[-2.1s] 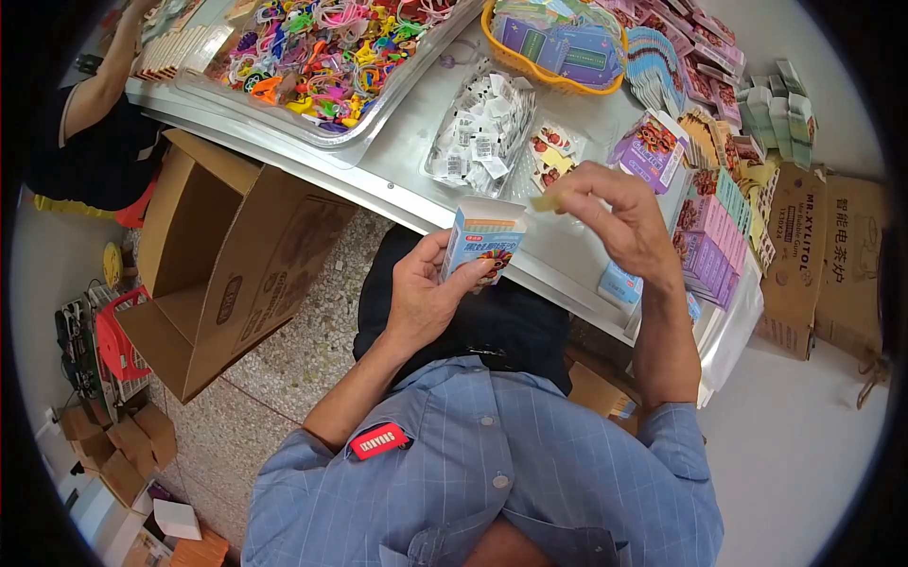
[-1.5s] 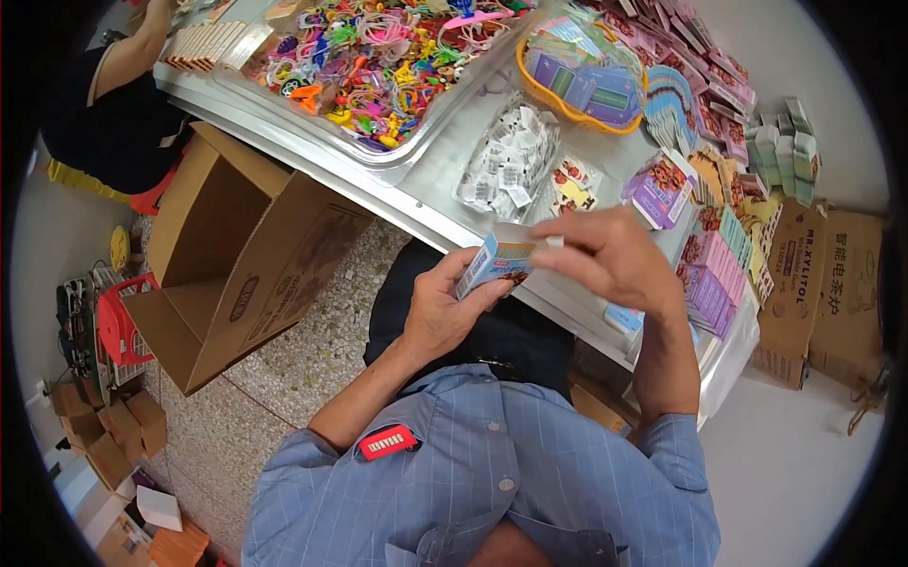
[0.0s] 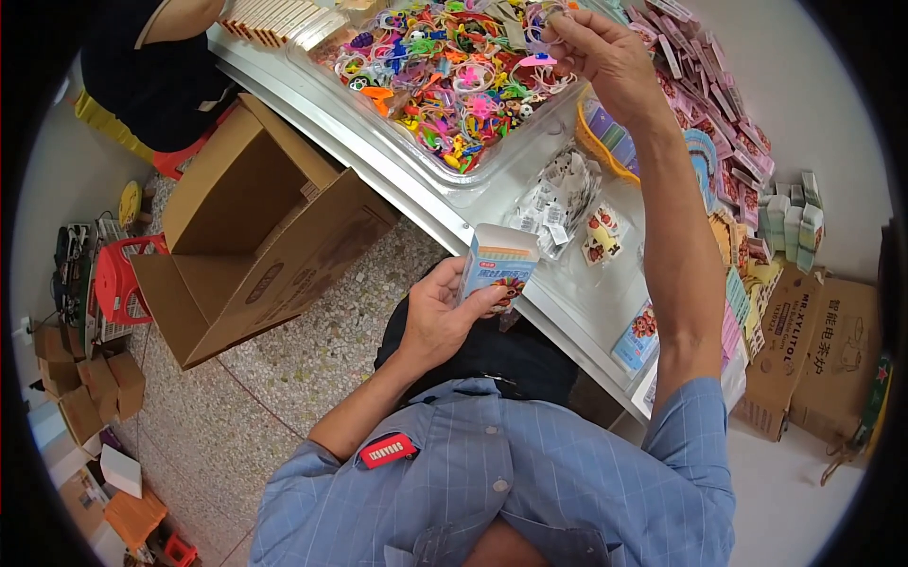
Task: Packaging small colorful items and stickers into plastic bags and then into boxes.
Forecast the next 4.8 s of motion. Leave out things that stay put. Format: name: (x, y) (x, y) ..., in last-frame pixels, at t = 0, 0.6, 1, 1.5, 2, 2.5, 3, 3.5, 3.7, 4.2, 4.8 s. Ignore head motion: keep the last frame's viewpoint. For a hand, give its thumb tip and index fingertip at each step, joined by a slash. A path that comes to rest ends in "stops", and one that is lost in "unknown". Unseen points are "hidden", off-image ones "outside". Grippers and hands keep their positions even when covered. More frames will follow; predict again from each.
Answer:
light blue printed carton: (498, 268) (529, 262) (531, 261) (506, 265) (498, 249) (484, 252) (509, 257) (515, 313) (500, 344) (473, 359) (462, 359)
pale pink plastic bracelet: (541, 28) (561, 215) (538, 225) hidden hidden hidden hidden hidden hidden hidden hidden
small bright pink toy: hidden hidden hidden hidden hidden (478, 104) (538, 216) hidden hidden hidden hidden
left hand: (496, 291)/(492, 263) (526, 281)/(520, 248) (529, 282)/(523, 250) (519, 285)/(512, 254) (508, 274)/(501, 239) (489, 278)/(483, 248) (509, 280)/(505, 249) (507, 332)/(509, 302) (488, 361)/(495, 337) (457, 346)/(469, 351) (445, 353)/(449, 341)
right hand: (602, 32)/(579, 39) (586, 229)/(577, 228) (570, 232)/(564, 222) (553, 276)/(525, 251) (545, 248)/(522, 219) (481, 95)/(480, 89) (563, 219)/(556, 206) (583, 306)/(570, 290) (532, 339)/(518, 328) (489, 348)/(481, 339) (475, 351)/(465, 341)

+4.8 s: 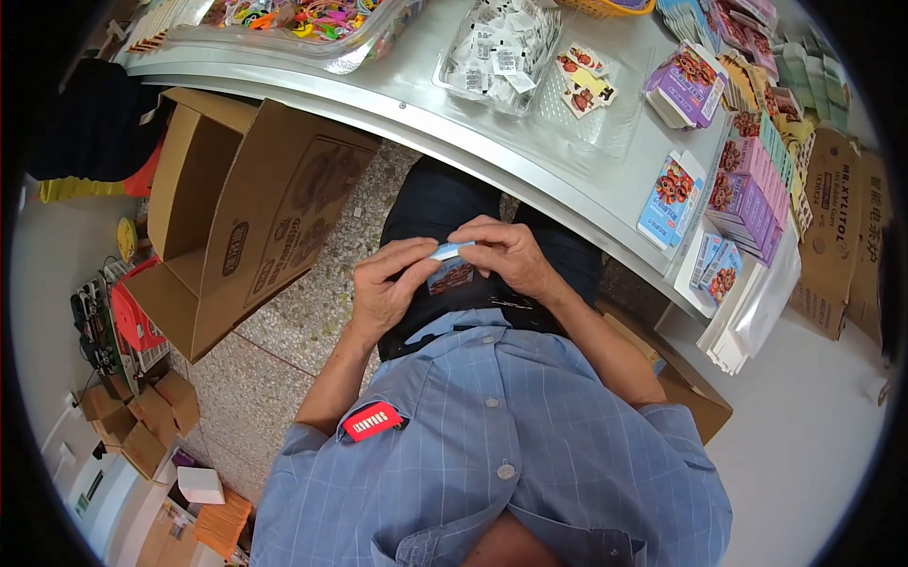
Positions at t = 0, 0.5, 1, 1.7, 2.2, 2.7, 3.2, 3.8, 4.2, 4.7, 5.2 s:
light blue printed carton: (451, 265) (450, 268) (454, 262) (741, 280) stops
light blue printed carton: (672, 200) (672, 200) (672, 200) (672, 200) (672, 200) (636, 171) (643, 177) (657, 178) (649, 181) (669, 186) (622, 249)
stack of flat blue carton blanks: hidden hidden hidden (694, 212) (683, 188) (672, 164) (659, 140) (665, 136) (663, 150) (660, 169) (660, 169)
left hand: (431, 262)/(433, 247) (426, 267)/(433, 254) (437, 272)/(438, 258) (611, 259)/(620, 214) (604, 257)/(603, 237) (564, 254)/(563, 241) (582, 245)/(581, 233) (580, 245)/(578, 237) (582, 245)/(581, 235) (604, 237)/(606, 219) (632, 277)/(634, 188)
right hand: (466, 252)/(453, 243) (466, 252)/(453, 245) (470, 267)/(461, 248) (704, 293)/(735, 297) (651, 217)/(691, 205) (613, 186)/(659, 164) (623, 191)/(678, 169) (639, 189)/(699, 172) (657, 188)/(706, 179) (691, 201)/(683, 195) (638, 232)/(608, 222)

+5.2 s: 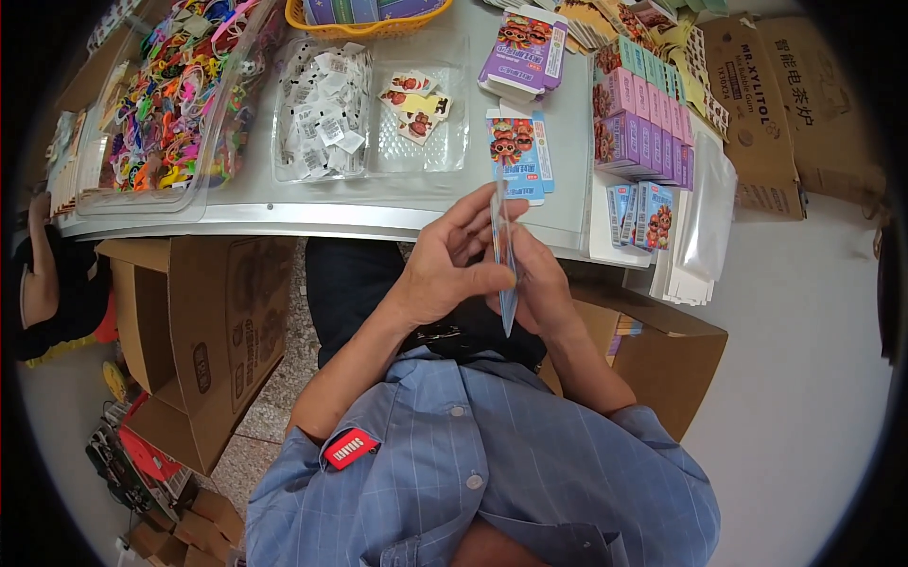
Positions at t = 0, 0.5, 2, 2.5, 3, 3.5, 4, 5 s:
light blue printed carton: (504, 252) (512, 227) (614, 214) (439, 253) (415, 289) (422, 274) (375, 290) (374, 328)
left hand: (512, 280)/(499, 185) (513, 236)/(494, 186) (494, 268)/(461, 225) (471, 306)/(457, 213) (423, 360)/(454, 274) (440, 278)/(424, 252) (368, 292)/(339, 259) (355, 306)/(357, 295)
right hand: (518, 227)/(486, 230) (508, 279)/(500, 213) (579, 289)/(617, 205) (425, 320)/(465, 227) (441, 321)/(427, 262) (437, 269)/(445, 223) (401, 281)/(395, 245) (380, 286)/(376, 287)

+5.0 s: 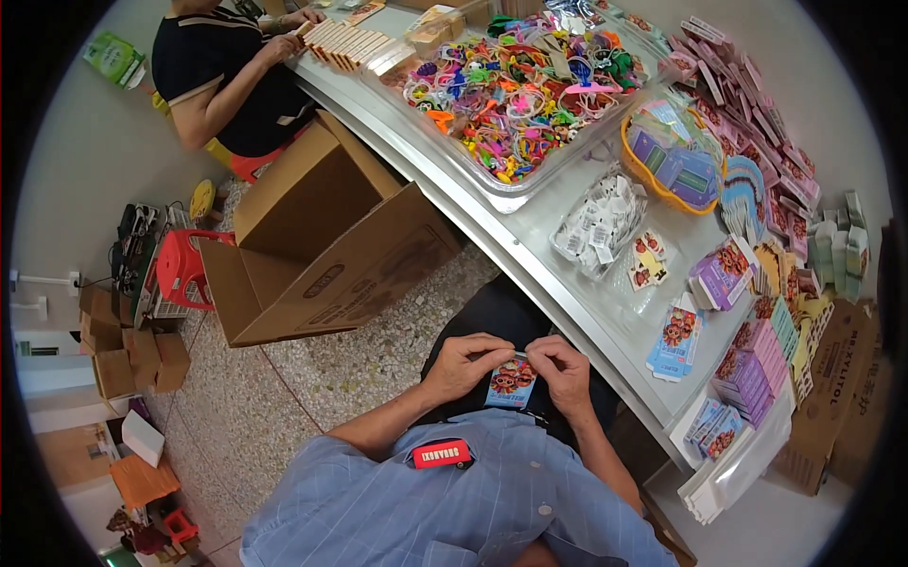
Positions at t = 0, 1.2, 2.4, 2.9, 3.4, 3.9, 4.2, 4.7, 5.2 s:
light blue printed carton: (512, 381) (516, 376) (556, 352) (541, 331) (542, 318) (545, 310) (551, 312) (575, 310) (580, 324)
shiny green picture card: hidden hidden hidden hidden hidden (660, 114) (677, 120) (637, 262) (586, 317)
left hand: (506, 355)/(510, 349) (499, 374)/(506, 361) (546, 389)/(556, 356) (537, 353)/(535, 320) (536, 341)/(533, 309) (545, 332)/(538, 301) (547, 332)/(544, 301) (570, 330)/(572, 293) (572, 350)/(574, 314)
right hand: (533, 356)/(529, 355) (527, 386)/(527, 362) (614, 293)/(619, 279) (674, 138)/(689, 117) (677, 131)/(682, 119) (663, 132)/(675, 119) (705, 125)/(708, 123) (681, 273)/(686, 267) (655, 310)/(658, 292)

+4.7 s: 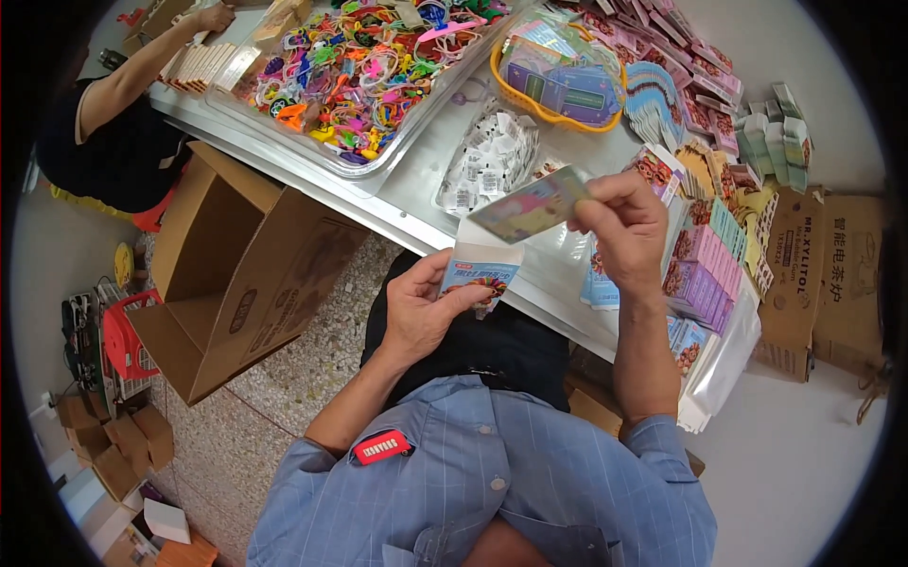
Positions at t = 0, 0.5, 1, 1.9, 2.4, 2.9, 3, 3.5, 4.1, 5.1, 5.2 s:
light blue printed carton: (481, 269) (492, 281) (487, 281) (477, 280) (471, 279) (473, 269) (473, 267) (462, 267) (446, 233) (420, 248) (417, 250)
shiny green picture card: (531, 206) (497, 272) hidden hidden hidden hidden hidden hidden hidden hidden hidden
small white sachet: hidden hidden hidden hidden (499, 201) (531, 176) (516, 199) hidden hidden hidden hidden
small pink trinket: hidden hidden hidden hidden hidden hidden hidden hidden (376, 99) (357, 68) hidden
left hand: (481, 293)/(474, 252) (492, 310)/(484, 272) unknown
right hand: (586, 205)/(590, 198) (567, 250)/(566, 231) (566, 213)/(555, 201) (503, 199)/(513, 172) (502, 186)/(507, 173) (534, 190)/(533, 188) (524, 217)/(524, 211) (483, 256)/(475, 242) (381, 105)/(379, 95) (351, 25)/(346, 44) (337, 64)/(343, 76)

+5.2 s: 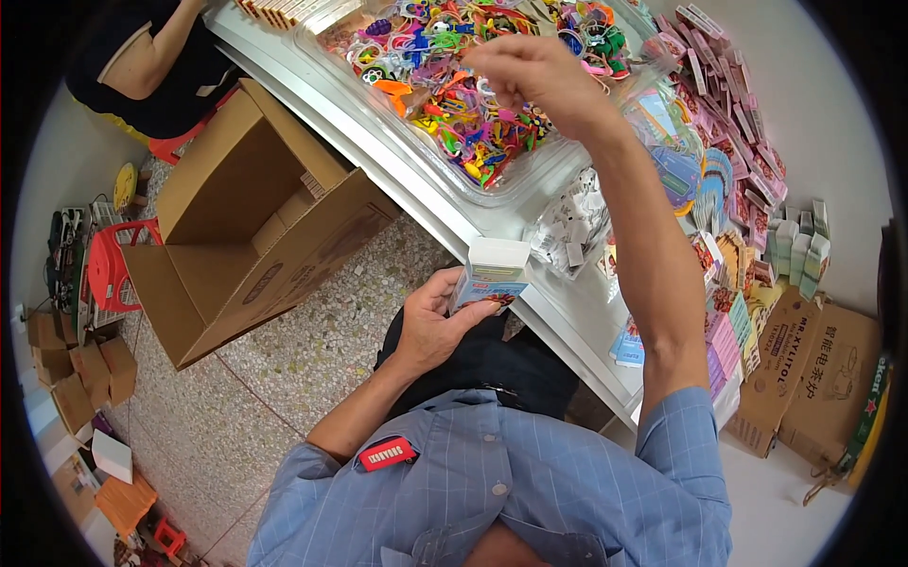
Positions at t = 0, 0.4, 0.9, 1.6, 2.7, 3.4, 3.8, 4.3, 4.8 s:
light blue printed carton: (491, 276) (497, 279) (495, 275) (545, 263) (516, 270) (507, 264) (510, 267) stops
pink bracelet with orange charm: hidden (424, 105) (474, 93) (602, 248) hidden hidden hidden hidden hidden
left hand: (490, 309)/(484, 272) (493, 312)/(486, 278) (492, 306)/(486, 271) (547, 295)/(537, 256) (514, 302)/(506, 269) (505, 296)/(497, 266) (507, 299)/(500, 269) (506, 299)/(499, 270) (513, 302)/(506, 268)
right hand: (477, 59)/(472, 72) (438, 108)/(440, 101) (479, 82)/(486, 92) (591, 254)/(586, 257) (478, 127)/(488, 121) (466, 137)/(489, 126) (499, 127)/(498, 127) (459, 130)/(468, 123) (549, 76)/(542, 84)

